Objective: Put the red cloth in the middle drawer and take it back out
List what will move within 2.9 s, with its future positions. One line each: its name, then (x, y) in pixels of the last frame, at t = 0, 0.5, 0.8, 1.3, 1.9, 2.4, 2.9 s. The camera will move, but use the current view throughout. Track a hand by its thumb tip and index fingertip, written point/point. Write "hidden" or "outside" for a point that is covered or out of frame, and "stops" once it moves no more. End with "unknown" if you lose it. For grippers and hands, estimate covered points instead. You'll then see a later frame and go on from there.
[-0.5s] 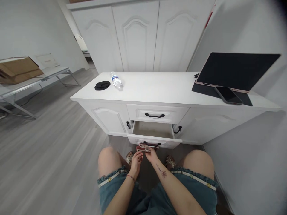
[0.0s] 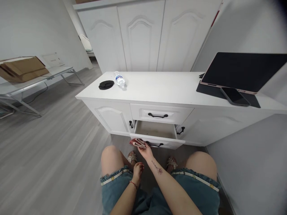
red patterned cloth: (138, 143) (140, 141) (148, 141) (163, 144) (174, 147) (179, 150) (175, 150)
white drawer with black handle: (155, 142) (155, 142) (155, 142) (155, 142) (156, 140) (156, 135) (156, 128)
left hand: (143, 165)/(142, 163) (146, 166)/(145, 165) (148, 166)/(146, 165) (151, 159)/(150, 158) (153, 143)/(152, 144) (152, 139)/(152, 139) (152, 131)/(152, 131)
right hand: (143, 142)/(141, 139) (147, 140)/(145, 137) (156, 141)/(153, 137) (171, 143)/(167, 141) (182, 146)/(180, 144) (183, 149)/(183, 148) (178, 148)/(179, 148)

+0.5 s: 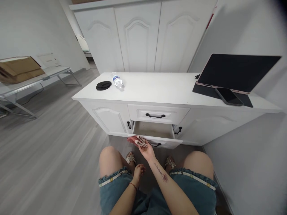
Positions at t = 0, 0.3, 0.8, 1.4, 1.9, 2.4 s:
red patterned cloth: (138, 142) (146, 142) (161, 144) (172, 147) (176, 150) (173, 150)
white drawer with black handle: (154, 142) (154, 142) (154, 142) (154, 141) (154, 136) (154, 128)
left hand: (145, 167)/(143, 165) (146, 167)/(145, 166) (149, 160)/(148, 158) (151, 144)/(150, 144) (151, 139)/(150, 140) (150, 132)/(150, 132)
right hand: (145, 141)/(143, 138) (154, 142)/(151, 138) (169, 143)/(165, 141) (180, 146)/(178, 144) (181, 149)/(181, 148) (176, 148)/(177, 148)

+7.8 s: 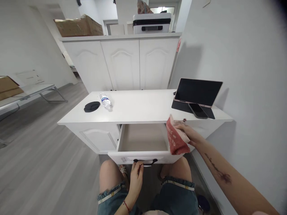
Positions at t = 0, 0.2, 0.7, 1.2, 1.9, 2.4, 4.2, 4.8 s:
red patterned cloth: (177, 137) (168, 137) (143, 150) (137, 148) (131, 140) (133, 131) (153, 140) (150, 151)
white drawer with black handle: (146, 158) (146, 161) (146, 164) stops
left hand: (142, 165)/(145, 165) (142, 169)/(145, 169) (142, 175)/(144, 171) (141, 166)/(142, 169) (141, 166)/(141, 172) (141, 166)/(141, 173) stops
right hand: (174, 128)/(173, 126) (161, 128)/(160, 127) (149, 160)/(140, 156) (146, 159)/(137, 154) (134, 142)/(131, 142) (134, 132)/(132, 130) (158, 145)/(154, 144) (155, 159)/(153, 158)

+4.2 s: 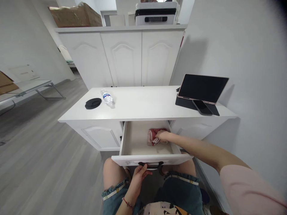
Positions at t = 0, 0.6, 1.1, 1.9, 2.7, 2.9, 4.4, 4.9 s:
red patterned cloth: (156, 137) (154, 147) hidden hidden (163, 131) (173, 133) (133, 137) (129, 142)
white drawer with black handle: (151, 161) (151, 161) (151, 161) (151, 161) (151, 156) (150, 152) hidden hidden
left hand: (146, 164)/(144, 171) (147, 164)/(145, 171) (146, 164)/(145, 171) (146, 165)/(144, 171) (146, 159)/(145, 166) (146, 156)/(146, 161) unknown
right hand: (161, 142)/(158, 141) (159, 155)/(158, 155) unknown

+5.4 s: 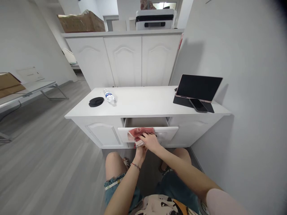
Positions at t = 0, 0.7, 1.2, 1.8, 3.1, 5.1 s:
red patterned cloth: (140, 134) (164, 135) (162, 140) (154, 143) (143, 133) hidden
white drawer with black handle: hidden (148, 135) (147, 134) (148, 135) (148, 135) (146, 124)
right hand: (142, 140)/(138, 137) (166, 142)/(161, 136) (157, 141)/(162, 137) (148, 141)/(149, 140) (150, 134)/(149, 128) unknown

